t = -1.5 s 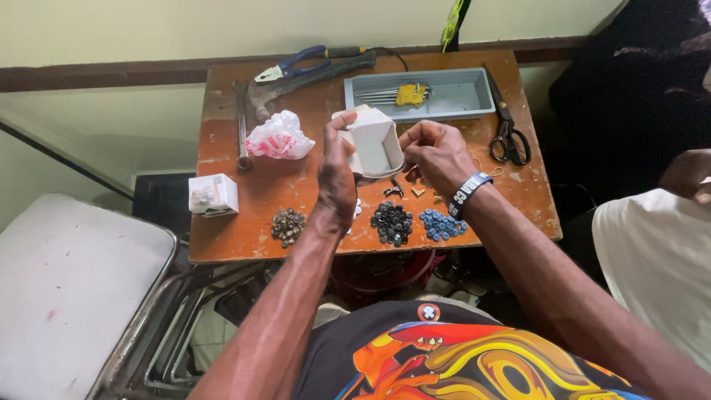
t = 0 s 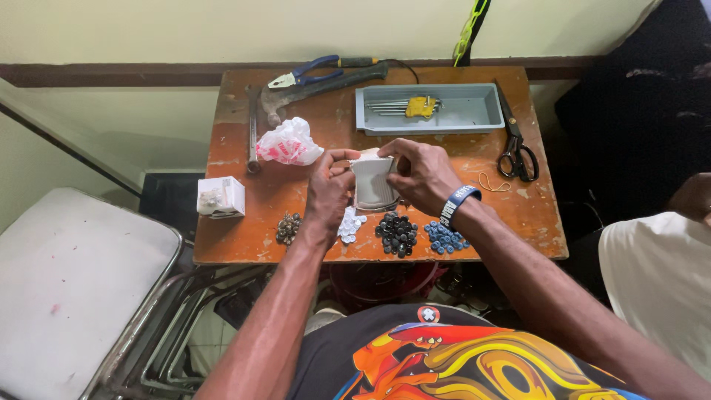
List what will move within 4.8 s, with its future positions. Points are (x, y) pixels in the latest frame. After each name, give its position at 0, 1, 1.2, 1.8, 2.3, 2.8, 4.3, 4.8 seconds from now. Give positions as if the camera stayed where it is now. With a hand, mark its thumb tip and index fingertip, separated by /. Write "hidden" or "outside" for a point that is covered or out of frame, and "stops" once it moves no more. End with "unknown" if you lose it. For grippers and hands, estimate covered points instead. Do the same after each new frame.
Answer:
small open cardboard box with blue side: (373, 180) (362, 198) (366, 201) (347, 186) (326, 166) (326, 163) (334, 164) (334, 164)
long brownish screw: hidden hidden hidden hidden (402, 183) (402, 183) (402, 183) (420, 174)
left hand: (357, 174)/(355, 157) (347, 199)/(344, 173) (350, 200)/(350, 178) (329, 185)/(327, 166) (306, 164)/(308, 151) (313, 162)/(302, 142) (393, 229)/(396, 226) (395, 186)/(395, 182)
right hand: (392, 174)/(384, 153) (384, 186)/(392, 177) (386, 193)/(390, 191) (378, 181)/(382, 179) (395, 193)/(395, 193) (402, 201)/(402, 203) (417, 192)/(426, 196) (424, 176)/(431, 180)

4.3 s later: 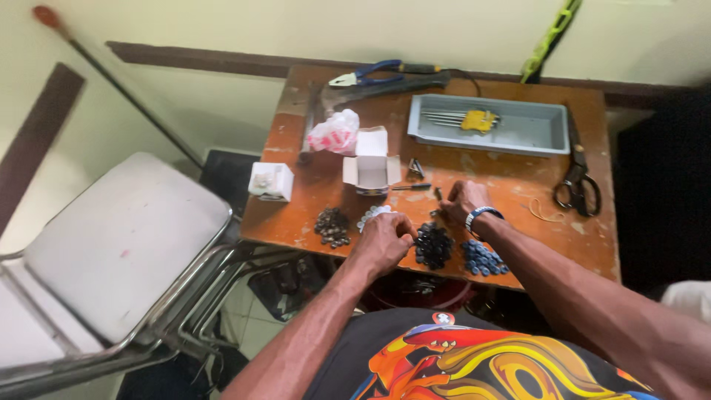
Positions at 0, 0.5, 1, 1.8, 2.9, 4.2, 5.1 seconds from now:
gray-blue plastic tray: (489, 124) (489, 124) (489, 124) (489, 124) (465, 148) (464, 141) (464, 141)
long brownish screw: (438, 194) (447, 185) (456, 178) (447, 156) (454, 173) hidden hidden
long dark metal rod: (412, 188) (412, 188) (412, 188) (412, 188) (412, 188) (412, 188) (396, 192)
left hand: (407, 237)/(411, 234) (416, 194)/(416, 190) (452, 162)/(452, 164) (436, 146)/(433, 144) (398, 160)/(408, 154) (371, 180)/(378, 177) (368, 189)/(376, 186)
right hand: (441, 203)/(451, 208) (449, 188)/(456, 193) (469, 185)/(469, 184) (461, 165)/(463, 160) (473, 175)/(474, 172) (435, 166)/(435, 167) (419, 199)/(414, 188)

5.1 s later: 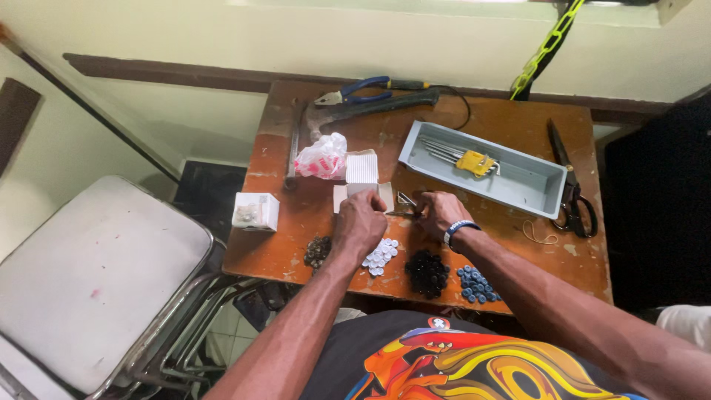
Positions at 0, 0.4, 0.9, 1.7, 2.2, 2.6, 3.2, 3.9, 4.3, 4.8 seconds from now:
long dark metal rod: (403, 216) (415, 210) (452, 172) (432, 164) (427, 169) (422, 164) stops
short dark metal pin: (408, 200) (408, 200) (408, 200) (408, 200) (408, 200) (408, 200) (402, 192) (416, 188) (426, 184) (445, 155)
left hand: (375, 215)/(382, 211) (385, 207)/(387, 202) (406, 184)/(404, 182) (397, 183)/(396, 181) (391, 183)/(393, 181) (382, 183)/(380, 182) (376, 185)/(374, 184) (413, 178)/(408, 182) (419, 172)/(415, 180) (413, 178)/(426, 170)
right hand: (425, 221)/(419, 208) (434, 218)/(433, 212) (469, 189)/(470, 185) (454, 169)/(454, 164) (447, 172)/(442, 168) (444, 165)/(444, 161) (403, 199)/(412, 194) (420, 196)/(423, 197) (435, 194)/(437, 192) (454, 166)/(457, 165)

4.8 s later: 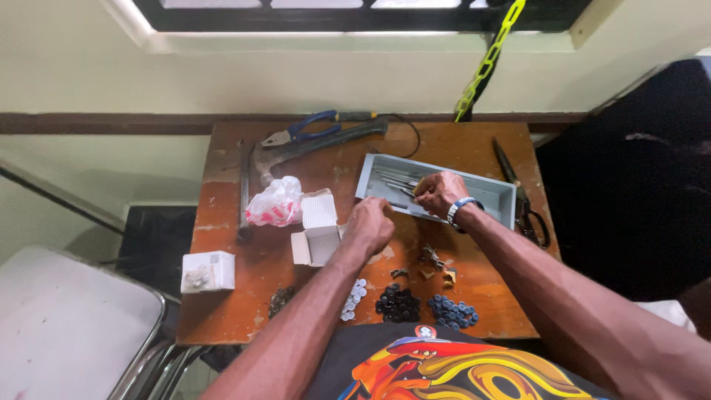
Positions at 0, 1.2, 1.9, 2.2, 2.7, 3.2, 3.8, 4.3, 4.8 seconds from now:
short dark metal pin: (407, 192) (389, 200) (379, 203) (379, 203) (379, 203) (379, 203) (379, 203) hidden hidden
small flat silver metal part: (355, 258) (355, 258) (355, 258) (355, 258) (363, 257) (397, 247) (426, 250) (413, 221) (389, 193)
left hand: (377, 221)/(390, 209) (364, 223)/(371, 223) (350, 223)/(354, 222) (337, 216)/(335, 216) (341, 227)/(339, 227) (389, 221)/(384, 219) (409, 233)/(404, 224) (381, 218)/(384, 213) (359, 223)/(364, 224)
right hand: (417, 199)/(420, 197) (404, 194)/(397, 194) (406, 192)/(403, 191) (391, 241)/(390, 238) (376, 253)/(376, 246) (401, 241)/(401, 235) (429, 237)/(426, 230) (419, 213)/(418, 207) (397, 188)/(397, 183)

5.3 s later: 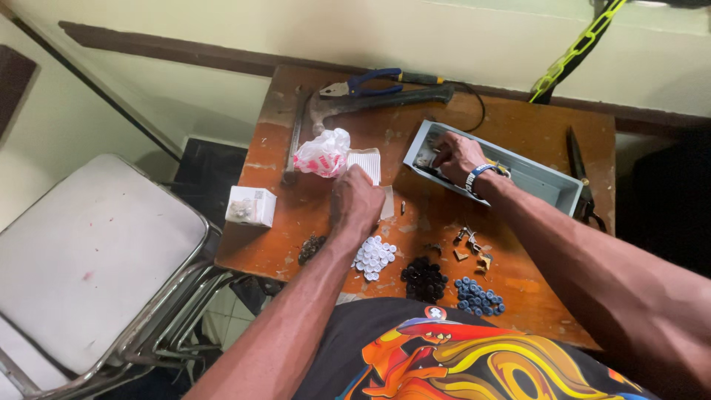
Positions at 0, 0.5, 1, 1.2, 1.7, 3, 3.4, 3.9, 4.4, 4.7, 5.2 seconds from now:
gray-blue plastic tray: (493, 172) (493, 172) (493, 172) (493, 172) (493, 172) (492, 195) (500, 199) (500, 194) (498, 201) stops
small flat silver metal part: (425, 159) (434, 183) stops
tiny metal bit: (402, 207) (405, 204) (421, 214) (448, 218) (470, 185) hidden hidden hidden hidden hidden hidden
left hand: (370, 192)/(369, 191) (381, 211)/(369, 208) (379, 206)/(365, 203) (388, 197)/(376, 192) (408, 211)/(405, 212) (424, 208)/(420, 207) (430, 208)/(423, 208) (435, 223)/(440, 220) (430, 233)/(436, 229) (429, 237)/(434, 237) (459, 223)/(452, 224)
right hand: (448, 162)/(440, 146) (402, 209)/(414, 204) (417, 214)/(418, 214) (447, 214)/(446, 213) (472, 183)/(469, 181) (456, 226)/(451, 207) (462, 222)/(458, 203) (515, 240)/(514, 242) (478, 251)/(484, 244) (474, 249)/(482, 246) (469, 245)/(475, 242)

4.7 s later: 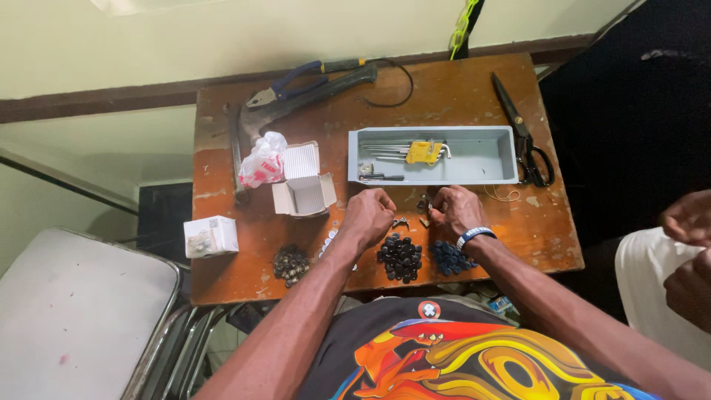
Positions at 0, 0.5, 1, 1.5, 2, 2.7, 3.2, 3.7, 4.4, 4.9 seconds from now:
silver presser foot: (424, 204) (416, 200) (409, 199) (401, 174) (375, 181) (374, 175) (374, 175) (374, 175) (374, 175) hidden
small curved metal presser foot: (400, 223) (400, 223) (400, 223) (400, 223) (400, 223) (400, 223) (399, 221) (395, 202) (386, 176) (371, 185)
left hand: (384, 213)/(390, 212) (406, 192)/(403, 195) (398, 191)/(397, 196) (373, 192)/(375, 195) (362, 193)/(366, 198) (383, 205)/(397, 204) (377, 211)/(379, 209) (379, 204)/(377, 201) (365, 196)/(366, 199) (371, 198)/(370, 202)
right hand: (434, 213)/(441, 208) (421, 210)/(425, 205) (418, 207)/(416, 197) (406, 182)/(406, 174) (386, 182)/(381, 175) (452, 204)/(454, 204) (401, 227)/(408, 216) (404, 206)/(407, 203) (391, 179)/(395, 173) (381, 184)/(380, 177)

